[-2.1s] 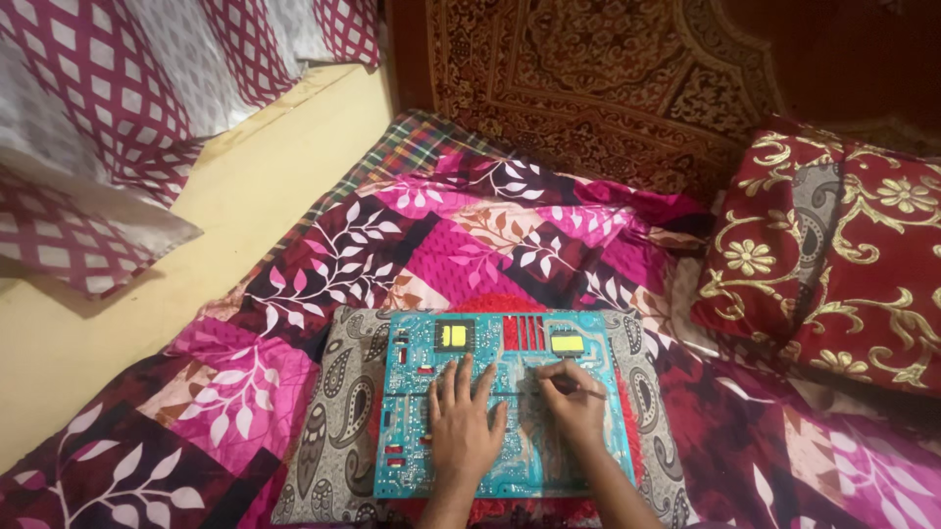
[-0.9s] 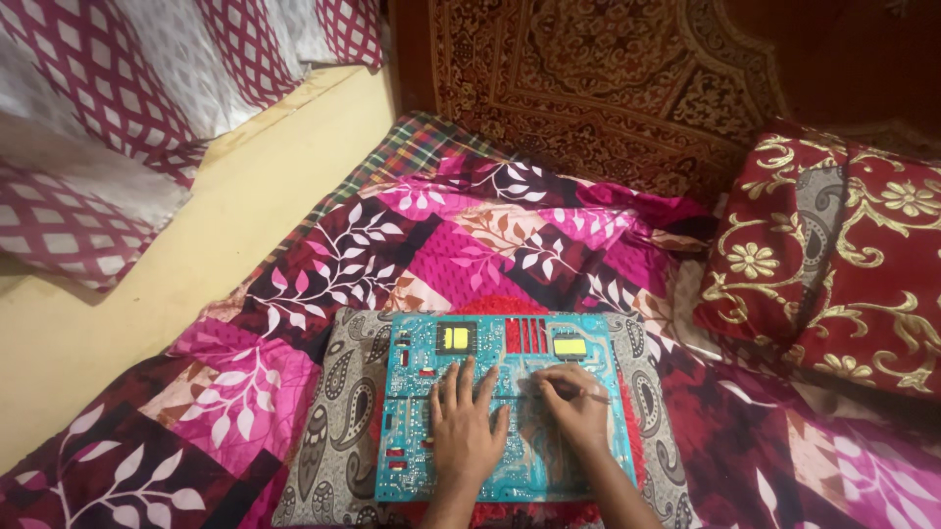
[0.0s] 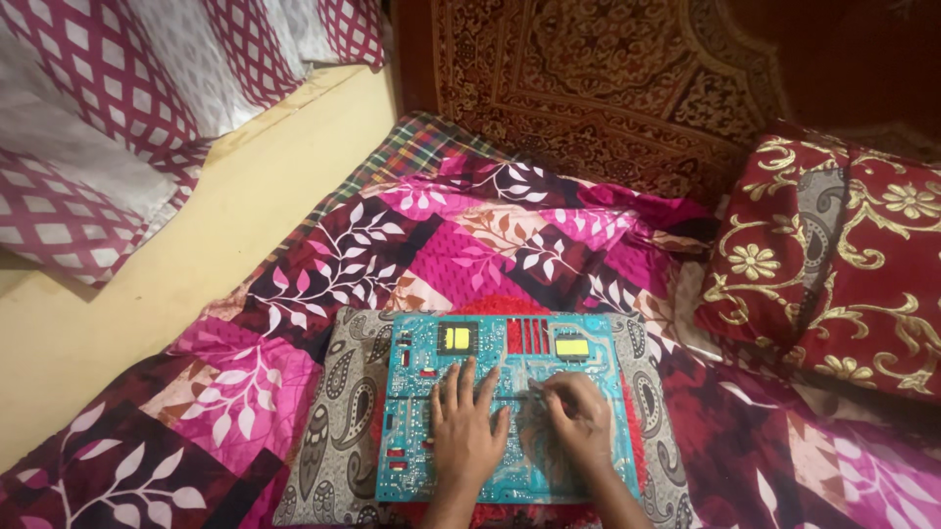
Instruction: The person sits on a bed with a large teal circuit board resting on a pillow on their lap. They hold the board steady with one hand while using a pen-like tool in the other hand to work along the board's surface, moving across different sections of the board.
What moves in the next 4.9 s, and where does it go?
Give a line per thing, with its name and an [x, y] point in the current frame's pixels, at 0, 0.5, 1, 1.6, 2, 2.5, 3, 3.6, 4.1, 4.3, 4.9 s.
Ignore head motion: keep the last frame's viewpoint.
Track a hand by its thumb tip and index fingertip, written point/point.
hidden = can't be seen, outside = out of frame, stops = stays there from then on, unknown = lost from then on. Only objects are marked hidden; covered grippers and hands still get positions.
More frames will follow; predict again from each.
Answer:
right hand: [549, 392]/[550, 388] [549, 401]/[545, 387] [553, 395]/[550, 382] [542, 386]/[541, 371] [544, 378]/[543, 364] [550, 392]/[544, 382] [551, 390]/[558, 382] [544, 396]/[553, 395] stops

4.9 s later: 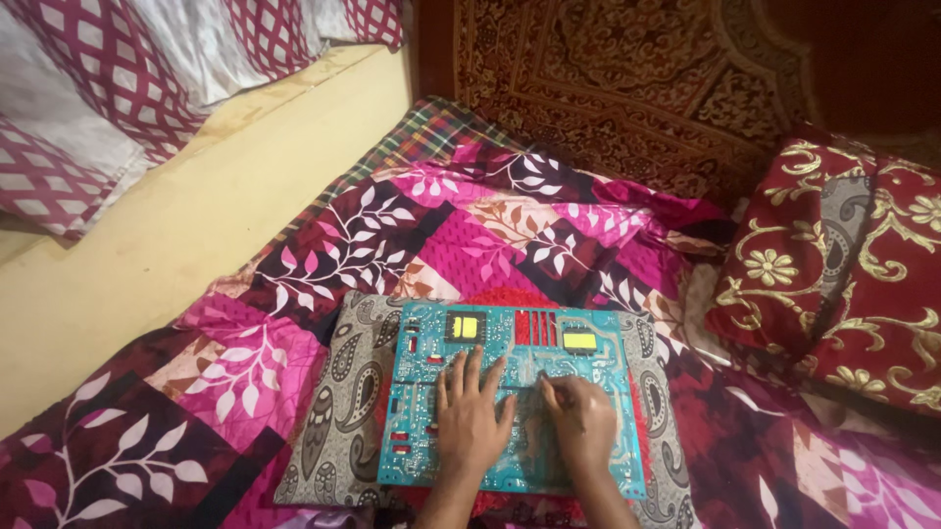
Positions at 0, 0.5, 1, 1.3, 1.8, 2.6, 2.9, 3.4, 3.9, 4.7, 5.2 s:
thin dark pen-like tool: [562, 400] [560, 398] [560, 390] [561, 397] [559, 389] [572, 402] [574, 396] [581, 387] [570, 390] stops
right hand: [544, 385]/[553, 384] [543, 383]/[551, 382] [541, 373]/[550, 375] [543, 384]/[550, 382] [544, 379]/[552, 374] [551, 385]/[558, 378] [552, 379]/[556, 375] [567, 379]/[572, 360] [552, 382]/[556, 374] stops

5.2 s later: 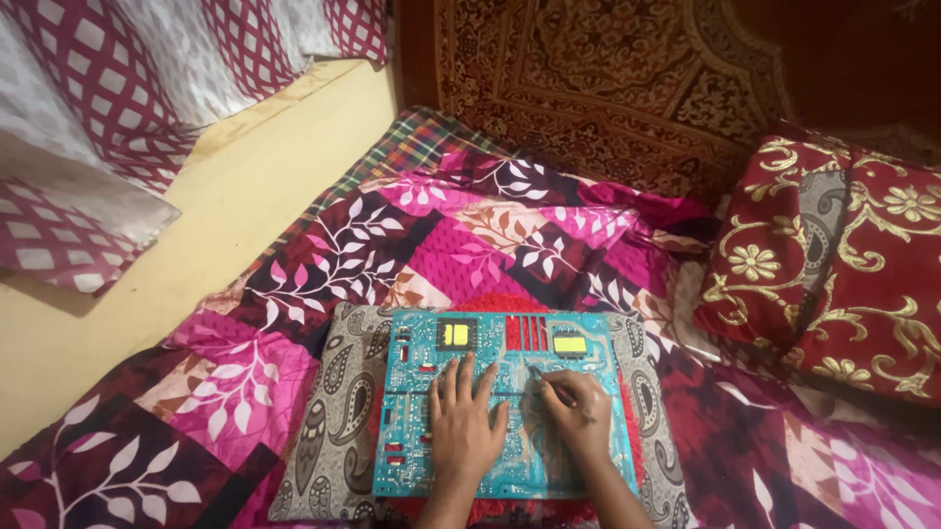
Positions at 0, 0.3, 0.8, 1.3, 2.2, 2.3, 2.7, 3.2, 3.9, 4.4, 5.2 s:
right hand: [546, 386]/[548, 376] [547, 386]/[550, 377] [547, 386]/[549, 381] [548, 395]/[553, 389] [552, 390]/[558, 387] [550, 389]/[558, 385] [551, 391]/[559, 389] [554, 385]/[560, 379] [554, 388]/[564, 385] [560, 383]/[567, 378] [560, 382]/[566, 376]

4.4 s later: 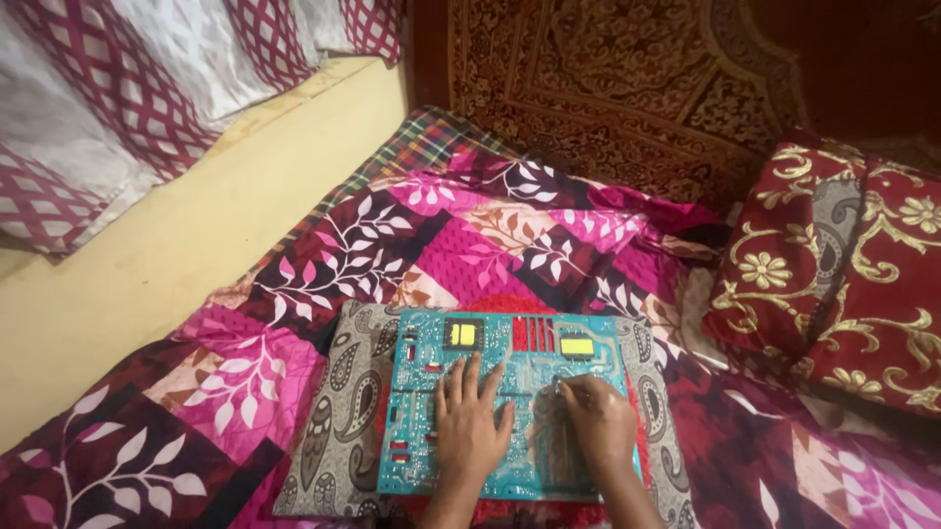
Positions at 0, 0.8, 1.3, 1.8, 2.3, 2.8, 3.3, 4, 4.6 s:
right hand: [564, 387]/[571, 382] [564, 386]/[570, 380] [566, 379]/[567, 360] [566, 381]/[565, 368] [561, 384]/[560, 377] stops

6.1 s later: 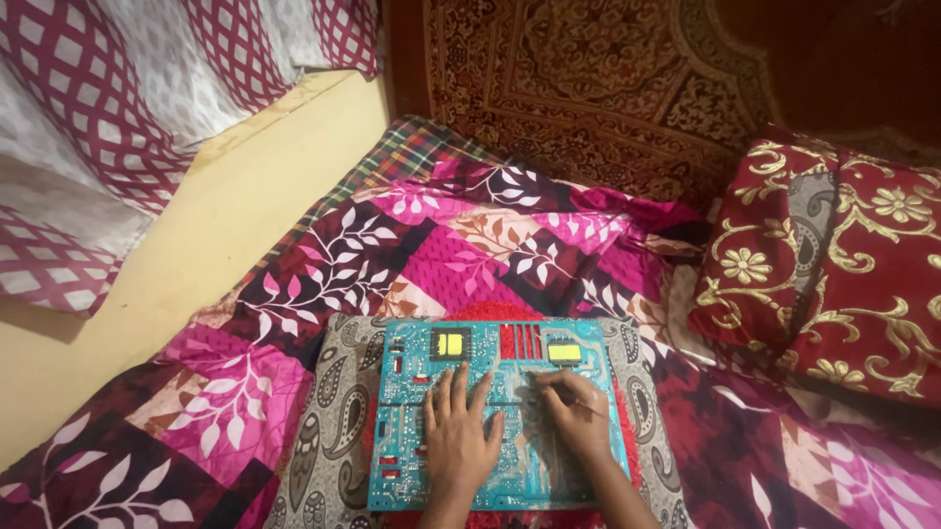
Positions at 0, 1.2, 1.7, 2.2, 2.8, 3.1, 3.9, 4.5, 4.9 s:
right hand: [545, 391]/[544, 383] [556, 388]/[552, 381] [562, 380]/[560, 375] [561, 383]/[556, 376] [552, 389]/[550, 382] [557, 388]/[554, 379] [554, 401]/[552, 393] [550, 390]/[549, 385] [547, 394]/[544, 385]

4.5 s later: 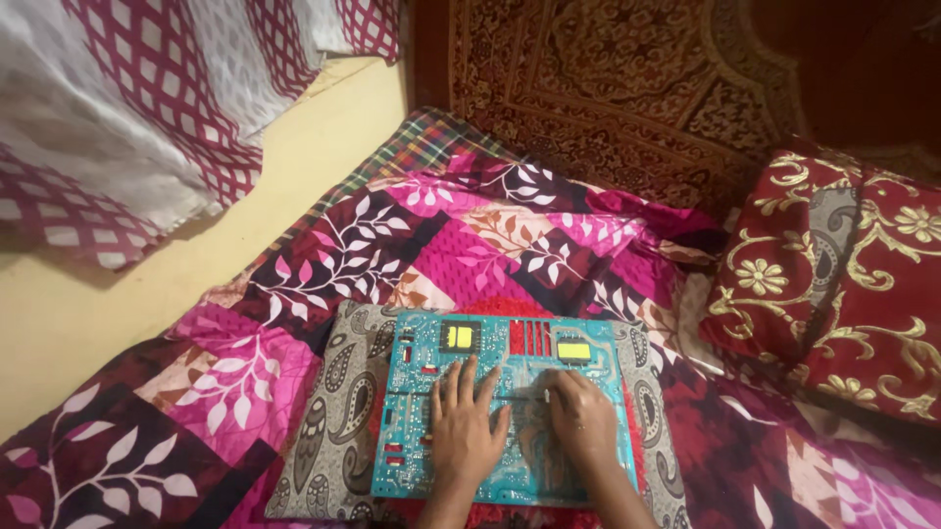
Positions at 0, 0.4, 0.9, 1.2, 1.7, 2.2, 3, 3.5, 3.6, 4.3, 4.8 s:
thin dark pen-like tool: [562, 403] [560, 407] [553, 404] [552, 411] [565, 418] [566, 419] [558, 430] [584, 427] [586, 430] [586, 426] [596, 408]
right hand: [552, 391]/[551, 385] [548, 394]/[547, 385] [546, 392]/[541, 388] [550, 404]/[541, 391] [550, 412]/[549, 396] [550, 421]/[555, 407] [546, 429]/[548, 416] [570, 423]/[574, 407] [573, 427]/[579, 409] [573, 427]/[578, 410] [579, 404]/[585, 389]

